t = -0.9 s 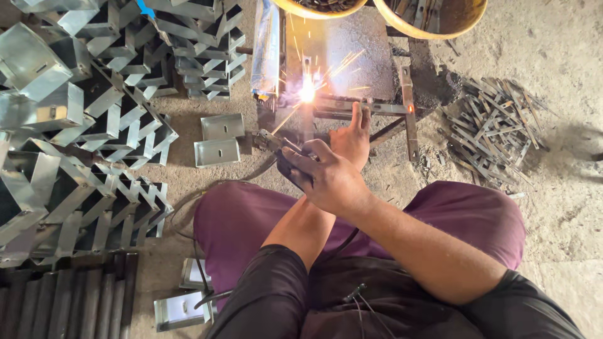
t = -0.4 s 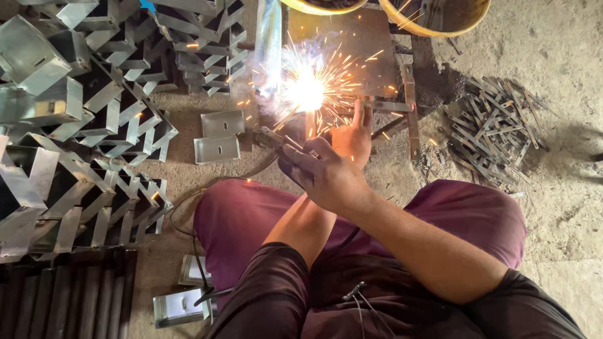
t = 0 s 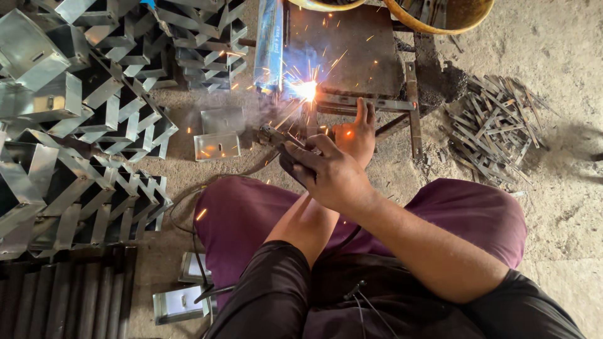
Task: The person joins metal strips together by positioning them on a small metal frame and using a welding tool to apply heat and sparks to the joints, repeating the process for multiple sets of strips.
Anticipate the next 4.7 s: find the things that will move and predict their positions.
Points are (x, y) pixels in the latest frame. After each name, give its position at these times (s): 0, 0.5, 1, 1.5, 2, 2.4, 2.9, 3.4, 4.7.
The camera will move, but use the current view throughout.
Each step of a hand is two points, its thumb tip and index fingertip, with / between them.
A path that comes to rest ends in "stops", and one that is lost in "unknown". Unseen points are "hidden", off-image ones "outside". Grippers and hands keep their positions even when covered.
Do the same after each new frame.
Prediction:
welding electrode holder with cable: (292, 156) (293, 153) (292, 150) (296, 148) (464, 146) (483, 167) (464, 148) (414, 146) (410, 145)
welded metal strip assembly: (349, 101) (348, 102) (345, 104) (347, 105) (346, 110) (329, 116) (351, 90) (332, 64) (335, 62)
left hand: (363, 129)/(367, 102) (360, 130)/(364, 103) (358, 129)/(363, 105) (358, 127)/(358, 104) (356, 132)/(358, 109) (340, 119)/(341, 118) (359, 86)/(360, 79) (338, 76)/(339, 69) (343, 77)/(337, 69)
right hand: (295, 168)/(289, 145) (298, 166)/(292, 143) (300, 167)/(293, 143) (305, 161)/(303, 141) (479, 142)/(467, 127) (509, 151)/(492, 153) (448, 149)/(466, 140) (399, 159)/(422, 131) (396, 157)/(419, 130)

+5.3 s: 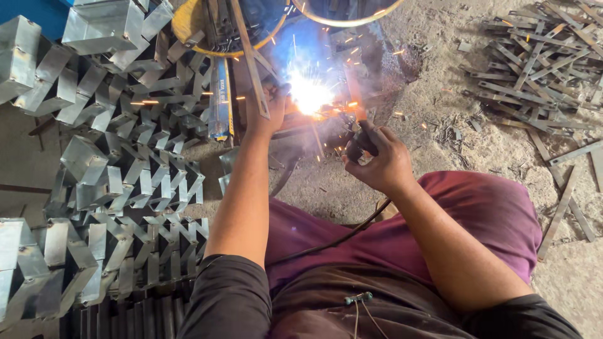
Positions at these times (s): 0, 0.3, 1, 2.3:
welded metal strip assembly: (273, 75) (274, 72) (277, 72) (263, 84)
left hand: (288, 85)/(284, 83) (288, 83)/(284, 87) (288, 80)/(273, 69) (276, 91)/(273, 95)

